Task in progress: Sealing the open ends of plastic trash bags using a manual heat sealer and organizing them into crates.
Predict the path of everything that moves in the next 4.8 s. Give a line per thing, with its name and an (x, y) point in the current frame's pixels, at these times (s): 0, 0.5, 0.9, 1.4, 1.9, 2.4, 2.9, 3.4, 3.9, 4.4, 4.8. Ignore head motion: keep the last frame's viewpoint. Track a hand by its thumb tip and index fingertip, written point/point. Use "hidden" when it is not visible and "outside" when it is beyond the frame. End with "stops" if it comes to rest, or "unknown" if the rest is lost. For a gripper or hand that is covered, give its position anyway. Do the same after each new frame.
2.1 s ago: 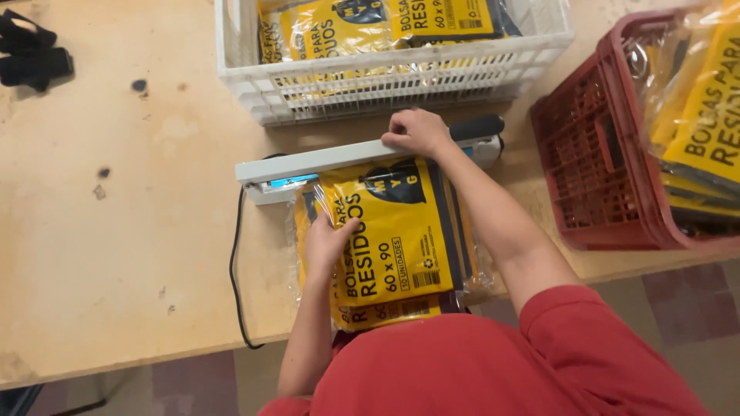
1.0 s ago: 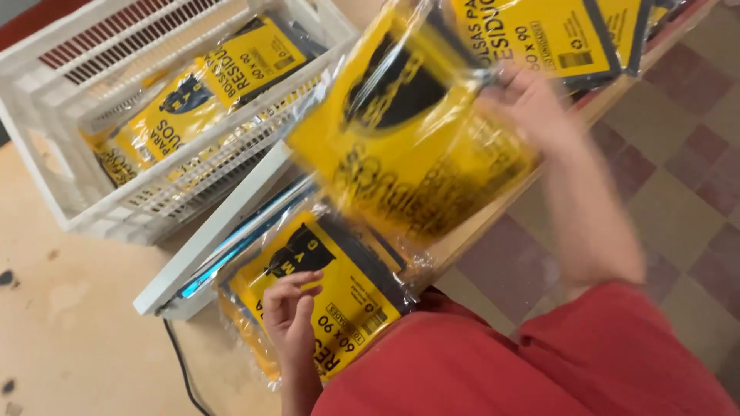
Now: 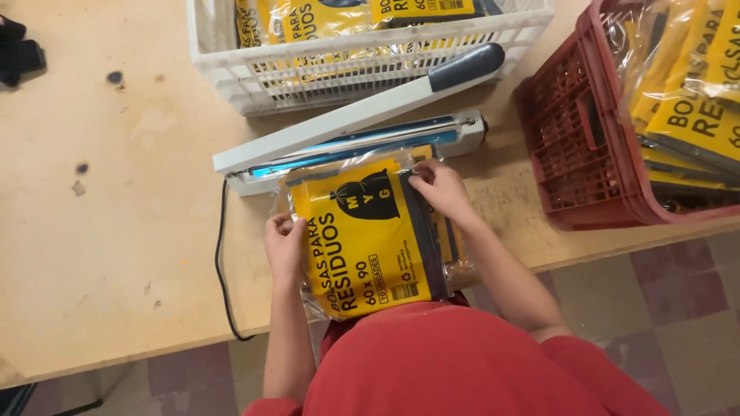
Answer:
white heat sealer lever with dark grip: (361, 112) (361, 112) (361, 112) (356, 111) (346, 132) (347, 135) (345, 130) (356, 110) stops
yellow 60x90 trash bag pack: (368, 240) (365, 230) (370, 218) (368, 216) (371, 216) (369, 220) (368, 213) (369, 217) (410, 201) (735, 81) (706, 67)
left hand: (309, 220)/(294, 218) (292, 196)/(297, 203) (297, 178)/(297, 179) (290, 176)/(298, 181) (297, 178)/(299, 187) (317, 192)/(309, 201) (307, 193)/(307, 205) (328, 200)/(326, 217) (345, 223)/(348, 214) (317, 221)/(303, 218) (311, 219)/(299, 218)
right hand: (408, 182)/(412, 170) (409, 155)/(410, 155) (415, 143)/(417, 142) (356, 88)/(374, 88) (366, 123)/(377, 120) (366, 124)/(375, 123) (366, 120)/(375, 119) (386, 153)/(392, 145) (487, 199)/(493, 182) outside (471, 156)/(475, 145)

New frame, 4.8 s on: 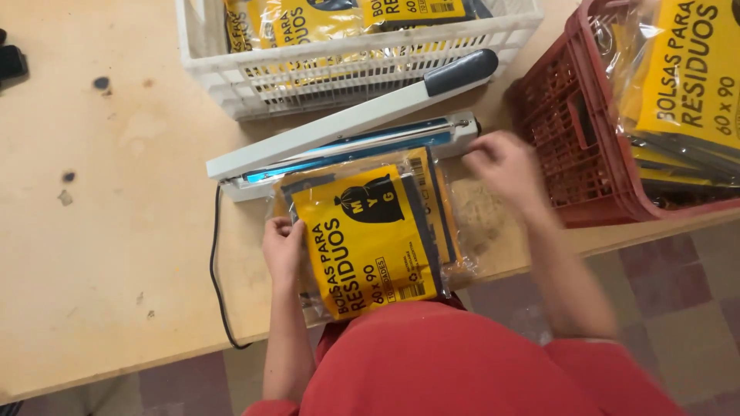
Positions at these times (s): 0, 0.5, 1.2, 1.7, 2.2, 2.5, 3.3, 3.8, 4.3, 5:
white heat sealer lever with dark grip: (353, 117) (353, 117) (353, 117) (353, 117) (344, 139) (343, 145) (343, 141) (352, 124) stops
yellow 60x90 trash bag pack: (364, 240) (365, 244) (365, 235) (364, 227) (367, 224) (365, 228) (362, 224) (368, 231) (381, 258) (383, 260)
left hand: (307, 225)/(295, 224) (298, 222)/(296, 222) (292, 201)/(293, 203) (290, 184)/(292, 187) (290, 187)/(292, 195) (298, 191)/(300, 197) (339, 211)/(319, 211) (330, 218)/(321, 217) (332, 219)/(334, 217) (311, 199)/(313, 201)
right hand: (467, 159)/(470, 148) (403, 166)/(406, 166) (408, 140)/(408, 140) (369, 142)/(382, 148) (358, 125)/(371, 127) (359, 133)/(370, 132) (358, 129)/(368, 129) (387, 170)/(394, 163) (428, 177)/(424, 173) (429, 171)/(441, 165)

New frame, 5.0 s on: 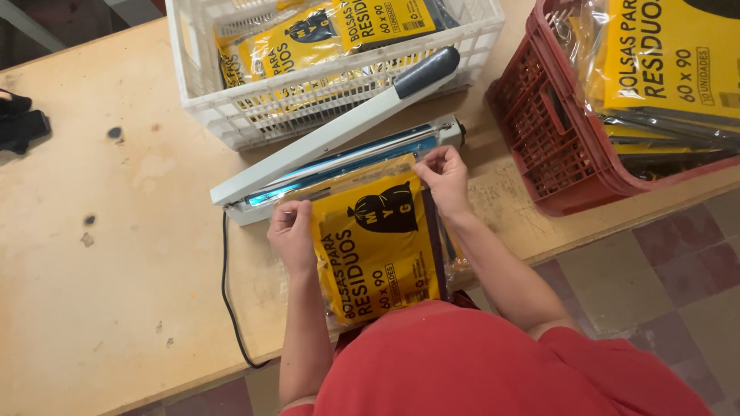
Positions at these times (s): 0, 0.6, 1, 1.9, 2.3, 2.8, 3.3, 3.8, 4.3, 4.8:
white heat sealer lever with dark grip: (338, 129) (338, 129) (338, 129) (338, 129) (338, 129) (335, 126) (336, 148) (337, 148) (338, 151) (329, 124)
yellow 60x90 trash bag pack: (376, 248) (382, 240) (466, 181) (665, 41) stops
yellow 60x90 trash bag pack: hidden hidden (375, 252) (364, 244) (363, 228) (365, 229) (366, 232) (361, 228) stops
left hand: (307, 204)/(308, 205) (306, 193)/(315, 189) (323, 214)/(323, 207) (299, 225)/(299, 226) (286, 195)/(290, 198) (286, 193)/(290, 197) (287, 198)/(294, 207) (316, 202)/(314, 208) (329, 202)/(317, 206) (324, 217)/(323, 214)
right hand: (415, 165)/(425, 158) (429, 223)/(427, 208) unknown

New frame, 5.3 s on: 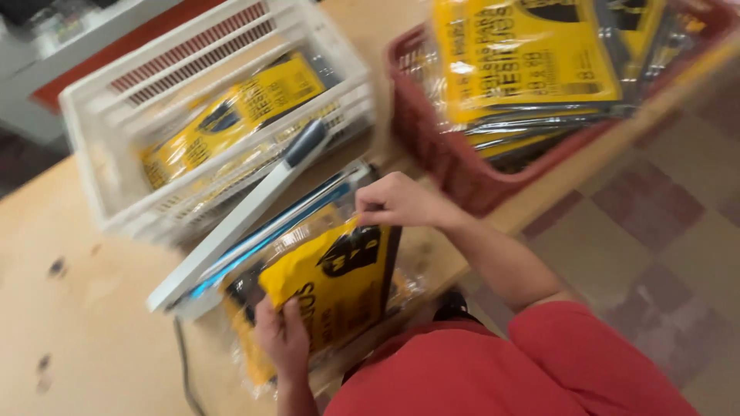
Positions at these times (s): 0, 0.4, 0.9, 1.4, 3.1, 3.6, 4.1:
yellow 60x90 trash bag pack: (333, 283) (471, 131) (541, 30) (576, 14) hidden (575, 19) (575, 19)
left hand: (293, 300)/(286, 291) (406, 147)/(387, 127) (507, 102)/(470, 71) (522, 132)/(485, 102) unknown
right hand: (355, 223)/(370, 217) (535, 165)/(545, 116) (581, 43)/(590, 14) (574, 34)/(572, 17) (301, 99)/(317, 79) (341, 40)/(341, 33) (718, 295)/(713, 288)

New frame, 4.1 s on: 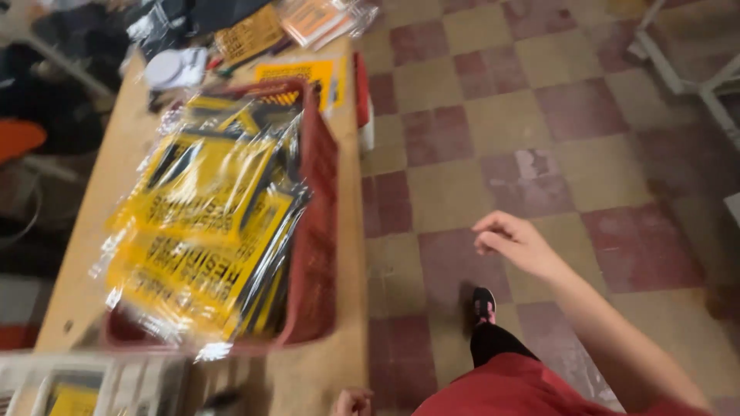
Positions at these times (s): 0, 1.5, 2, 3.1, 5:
bright red perforated crate: (362, 90) (362, 90) (322, 94) outside (59, 57)
left hand: (362, 403)/(368, 407) (388, 90)/(379, 95) (360, 110)/(354, 111) (444, 42)/(442, 43) (49, 66)/(68, 95)
right hand: (483, 237)/(478, 233) (460, 45)/(459, 50) (394, 77)/(394, 83) unknown

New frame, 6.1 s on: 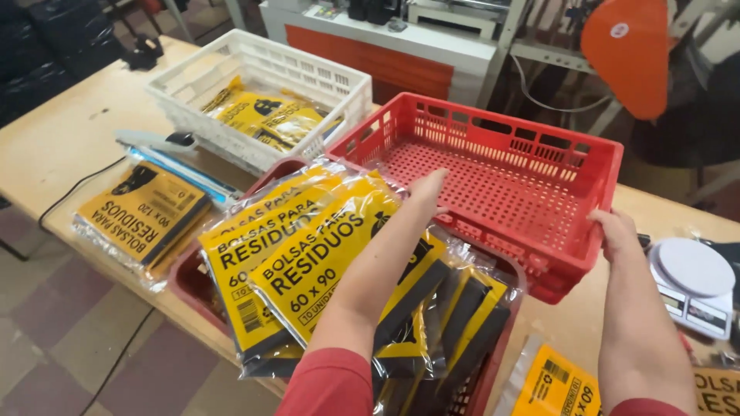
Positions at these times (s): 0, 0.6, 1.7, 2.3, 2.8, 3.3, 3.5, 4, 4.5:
bright red perforated crate: (474, 185) (471, 191) (444, 168) stops
yellow 60x90 trash bag pack: (295, 125) (295, 125) (295, 125) (295, 125) (314, 125) (250, 61) (178, 32) (80, 172) (126, 217)
left hand: (447, 168)/(417, 187) (478, 256)/(471, 216) (74, 392)/(86, 387) unknown
right hand: (588, 217)/(587, 210) (562, 244)/(566, 238) (191, 221)/(204, 216) (276, 137)/(282, 131) (299, 136)/(302, 130) (257, 62)/(259, 47) (181, 48)/(178, 18) (73, 209)/(76, 200) (183, 212)/(204, 214)

